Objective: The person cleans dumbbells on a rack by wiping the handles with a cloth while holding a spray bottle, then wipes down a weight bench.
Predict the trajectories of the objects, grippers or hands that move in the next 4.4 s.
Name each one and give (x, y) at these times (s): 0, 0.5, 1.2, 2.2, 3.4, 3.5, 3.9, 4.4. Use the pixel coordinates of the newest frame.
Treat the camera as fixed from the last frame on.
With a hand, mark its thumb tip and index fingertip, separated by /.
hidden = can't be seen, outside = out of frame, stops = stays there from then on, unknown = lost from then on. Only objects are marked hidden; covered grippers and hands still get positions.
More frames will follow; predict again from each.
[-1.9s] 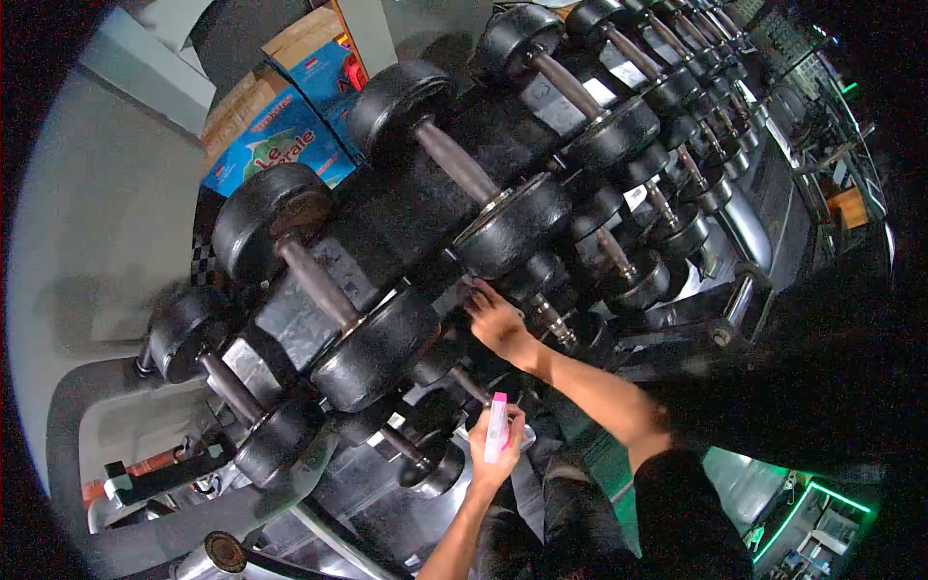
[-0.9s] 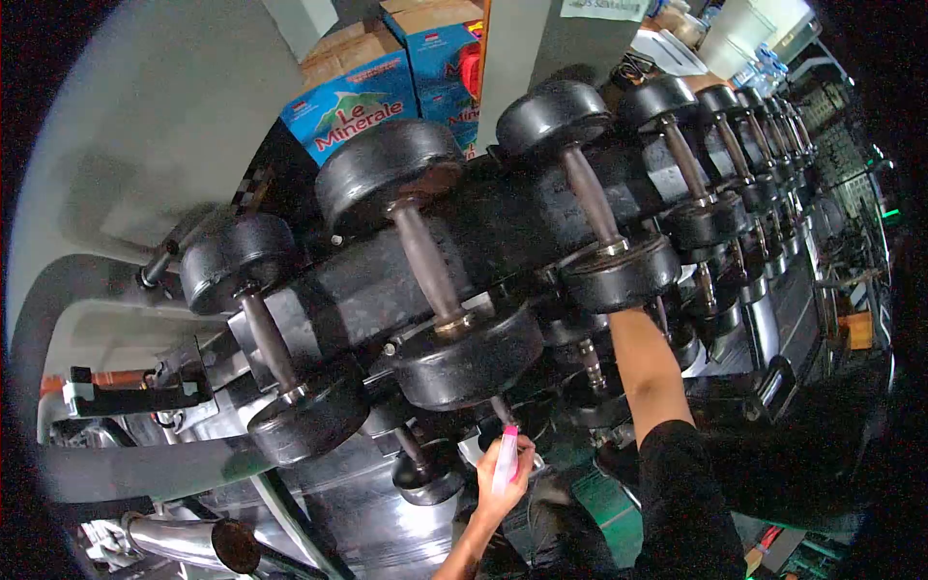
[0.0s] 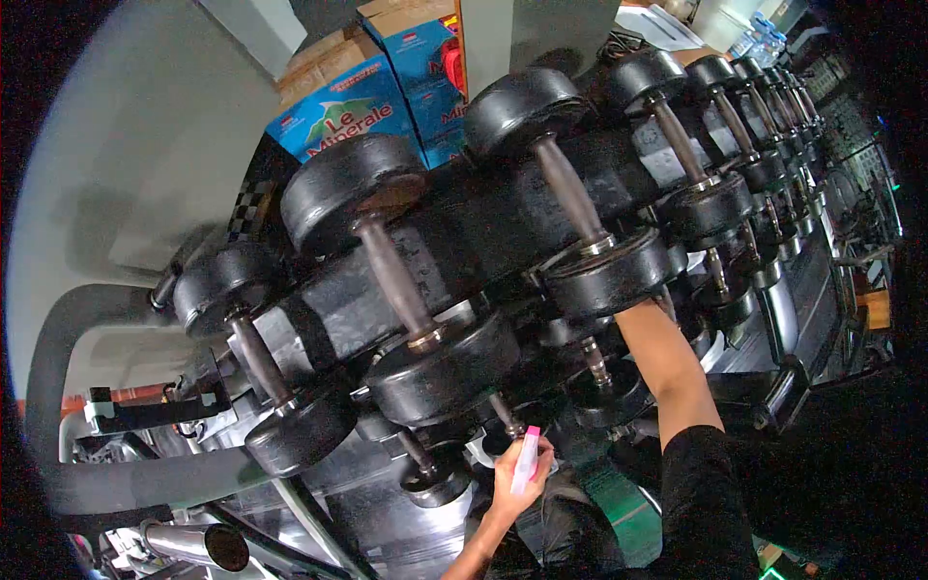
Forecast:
spray bottle with pink nozzle: (526, 461) (528, 465) (543, 471) (552, 482) (532, 465) (527, 465) (534, 476) (487, 509)
grey cleaning cloth: hidden hidden hidden hidden (591, 323) (609, 314) (602, 337) (525, 395)
left hand: (548, 448)/(545, 443) (550, 453)/(548, 446) (563, 463)/(560, 454) (571, 474)/(569, 465) (556, 459)/(553, 452) (550, 459)/(548, 453) (562, 467)/(559, 461) (515, 500)/(513, 495)

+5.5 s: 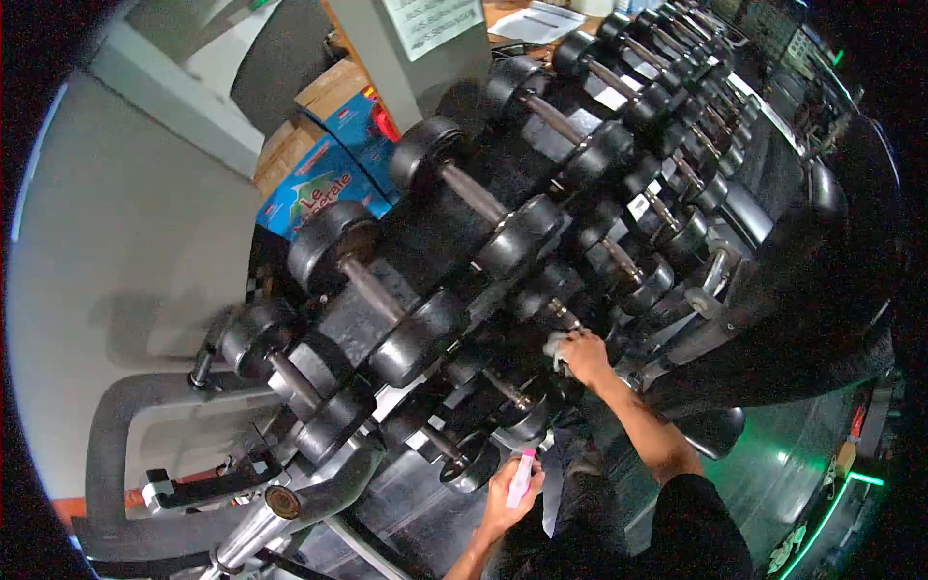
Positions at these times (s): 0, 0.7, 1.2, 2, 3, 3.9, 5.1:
spray bottle with pink nozzle: (521, 480) (506, 476) (530, 463) (530, 459) (556, 504) (530, 524) (536, 515)
grey cleaning cloth: (558, 349) (569, 346) (551, 362) (586, 338) (613, 340) (560, 368) (617, 380)
left hand: (541, 471)/(535, 464) (522, 470)/(518, 463) (547, 454)/(542, 448) (548, 454)/(545, 445) (578, 492)/(573, 487) (548, 515)/(545, 511) (557, 506)/(553, 502)
right hand: (570, 346)/(565, 340) (578, 332)/(575, 328) (565, 352)/(566, 350) (602, 361)/(595, 346) (617, 360)/(615, 341) (578, 391)/(569, 385) (632, 373)/(618, 366)

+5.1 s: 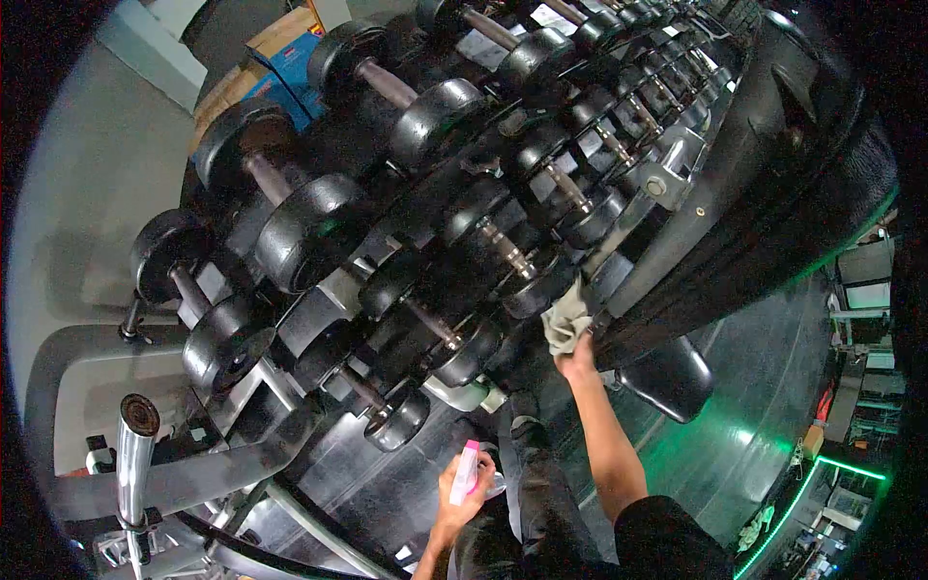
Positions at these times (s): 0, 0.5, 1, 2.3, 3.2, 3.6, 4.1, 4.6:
spray bottle with pink nozzle: (467, 474) (467, 473) (480, 515) outside (827, 522) (831, 517) (788, 550) (778, 556)
grey cleaning cloth: (566, 319) (559, 308) (551, 299) (724, 531) (840, 365) (837, 375) (830, 435) (826, 459)
left hand: (494, 463)/(488, 458) (493, 462)/(487, 457) (508, 504)/(504, 493) outside (855, 481)/(847, 481) (854, 483)/(842, 492) (804, 531)/(795, 539) (790, 544)/(781, 549)
right hand: (583, 312)/(565, 303) (570, 281)/(565, 285) (577, 300)/(576, 284) (745, 526)/(736, 521) (851, 361)/(844, 336) (844, 369)/(841, 353) (842, 417)/(838, 415) (838, 444)/(835, 445)

